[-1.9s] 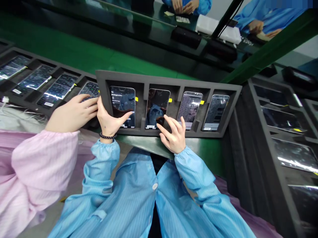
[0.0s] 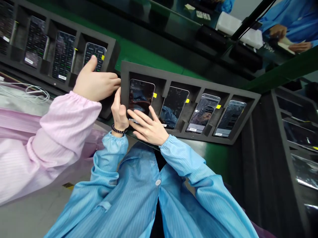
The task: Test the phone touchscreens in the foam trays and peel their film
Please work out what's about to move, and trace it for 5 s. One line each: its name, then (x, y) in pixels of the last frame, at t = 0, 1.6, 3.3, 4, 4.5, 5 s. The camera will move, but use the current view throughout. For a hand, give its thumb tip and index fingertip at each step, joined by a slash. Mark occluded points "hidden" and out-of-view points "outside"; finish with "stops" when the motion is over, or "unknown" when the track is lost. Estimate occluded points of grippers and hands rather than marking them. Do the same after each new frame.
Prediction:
black foam tray with four phones: (188, 110) (188, 109) (170, 142) (175, 141) stops
right hand: (133, 130)/(129, 120) (163, 136)/(158, 130) (226, 162)/(240, 155) (167, 126)/(165, 118) (163, 124)/(162, 118) (179, 129)/(177, 126)

